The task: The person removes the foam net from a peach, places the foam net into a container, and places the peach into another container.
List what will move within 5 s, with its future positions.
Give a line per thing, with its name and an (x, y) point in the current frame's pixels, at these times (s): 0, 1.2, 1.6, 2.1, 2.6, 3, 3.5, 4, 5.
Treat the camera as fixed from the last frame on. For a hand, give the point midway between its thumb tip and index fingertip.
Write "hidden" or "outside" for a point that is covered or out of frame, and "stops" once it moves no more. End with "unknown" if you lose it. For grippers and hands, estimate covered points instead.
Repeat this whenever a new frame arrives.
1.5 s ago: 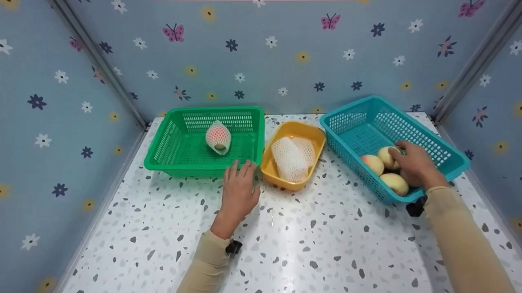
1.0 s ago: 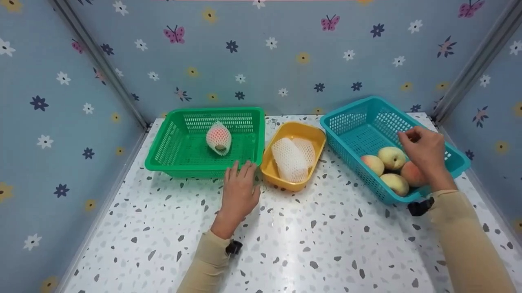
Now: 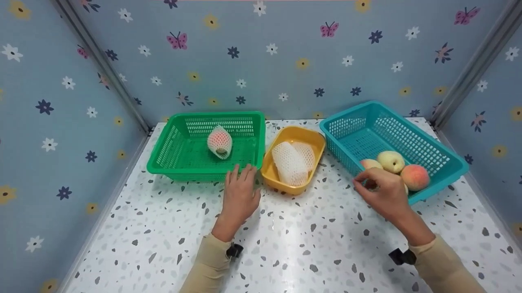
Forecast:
red-yellow peach: (219, 142) (219, 142) (219, 142) (219, 142) (219, 142) (219, 142) (224, 142) (224, 137) (231, 133)
white foam net: (219, 141) (219, 141) (219, 141) (219, 141) (219, 141) (219, 141) (225, 141) (225, 136) (232, 131)
left hand: (251, 174) (253, 171) (252, 168) (247, 148) (224, 124) (221, 121) (219, 123) (216, 132) (226, 127)
right hand: (349, 178) (338, 194) (339, 195) (336, 201) (333, 205) (331, 207) (331, 210) (327, 213) (329, 216)

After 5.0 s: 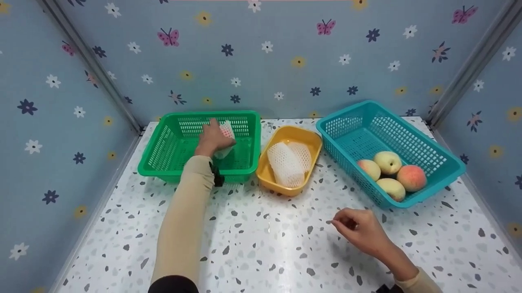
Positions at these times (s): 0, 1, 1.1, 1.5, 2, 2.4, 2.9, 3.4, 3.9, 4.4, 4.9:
red-yellow peach: (225, 136) (240, 152) (242, 158) (256, 180) (273, 210) (279, 211) (286, 211) (288, 216) (291, 214) (290, 213) (290, 210)
white foam net: (226, 135) (241, 150) (243, 155) (258, 178) (277, 210) (282, 211) (289, 210) (290, 216) (292, 213) (291, 210) (290, 207)
left hand: (221, 127) (239, 145) (241, 152) (253, 174) (272, 203) (277, 204) (283, 204) (283, 209) (287, 201) (287, 198) (287, 193)

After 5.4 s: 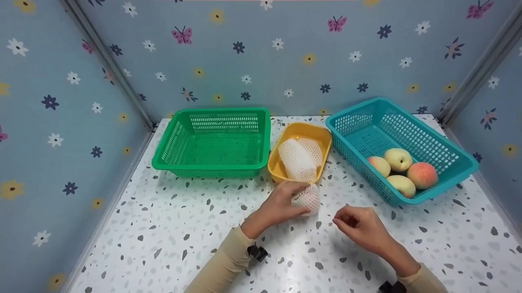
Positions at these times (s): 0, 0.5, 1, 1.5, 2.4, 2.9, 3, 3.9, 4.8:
left hand: (304, 194) (302, 192) (306, 190) (306, 190) (293, 189) (270, 181) (269, 182) (267, 187) (268, 190)
right hand: (328, 218) (328, 218) (329, 219) (328, 218) (329, 218) (329, 217) (330, 217) (320, 195) (306, 193)

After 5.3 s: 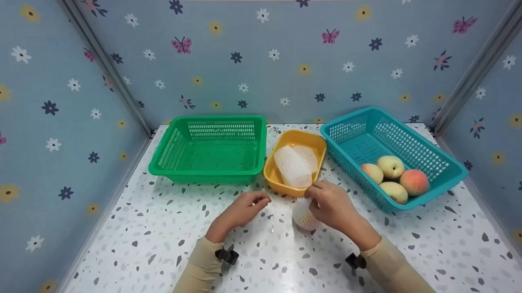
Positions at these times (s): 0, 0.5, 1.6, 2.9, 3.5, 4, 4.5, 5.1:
red-yellow peach: (307, 216) (307, 213) (324, 205) (322, 202) stops
white foam net: (305, 212) (306, 206) (324, 192) (306, 138) (301, 136) (300, 136) (301, 137) (301, 149)
right hand: (304, 195) (307, 189) (326, 176) (312, 140) (306, 138) (304, 139) (304, 141) (300, 160)

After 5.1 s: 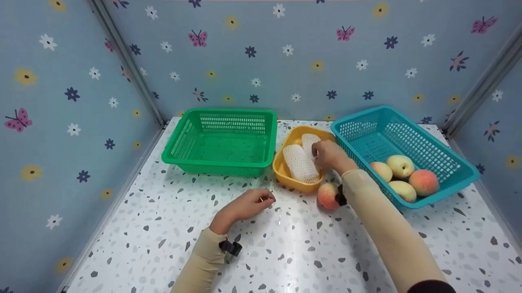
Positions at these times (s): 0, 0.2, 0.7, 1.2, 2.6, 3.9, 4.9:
red-yellow peach: (329, 196) (329, 196) (329, 196) (329, 196) (329, 196) (329, 195) (340, 191)
right hand: (309, 156) (307, 161) (304, 157) (304, 158) (325, 178) (320, 190) (331, 186)

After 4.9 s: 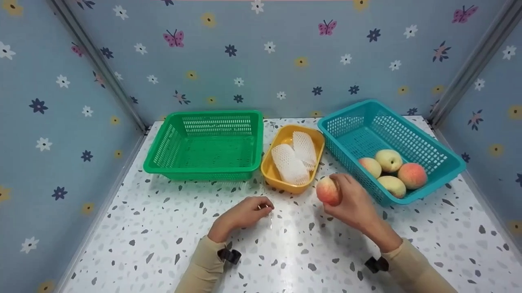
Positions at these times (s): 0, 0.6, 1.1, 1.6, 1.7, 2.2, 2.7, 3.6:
red-yellow peach: (329, 191) (370, 167) (389, 160) (395, 158) (394, 158) (393, 161) stops
right hand: (320, 187) (362, 164) (380, 156) (385, 153) (384, 154) (386, 157) stops

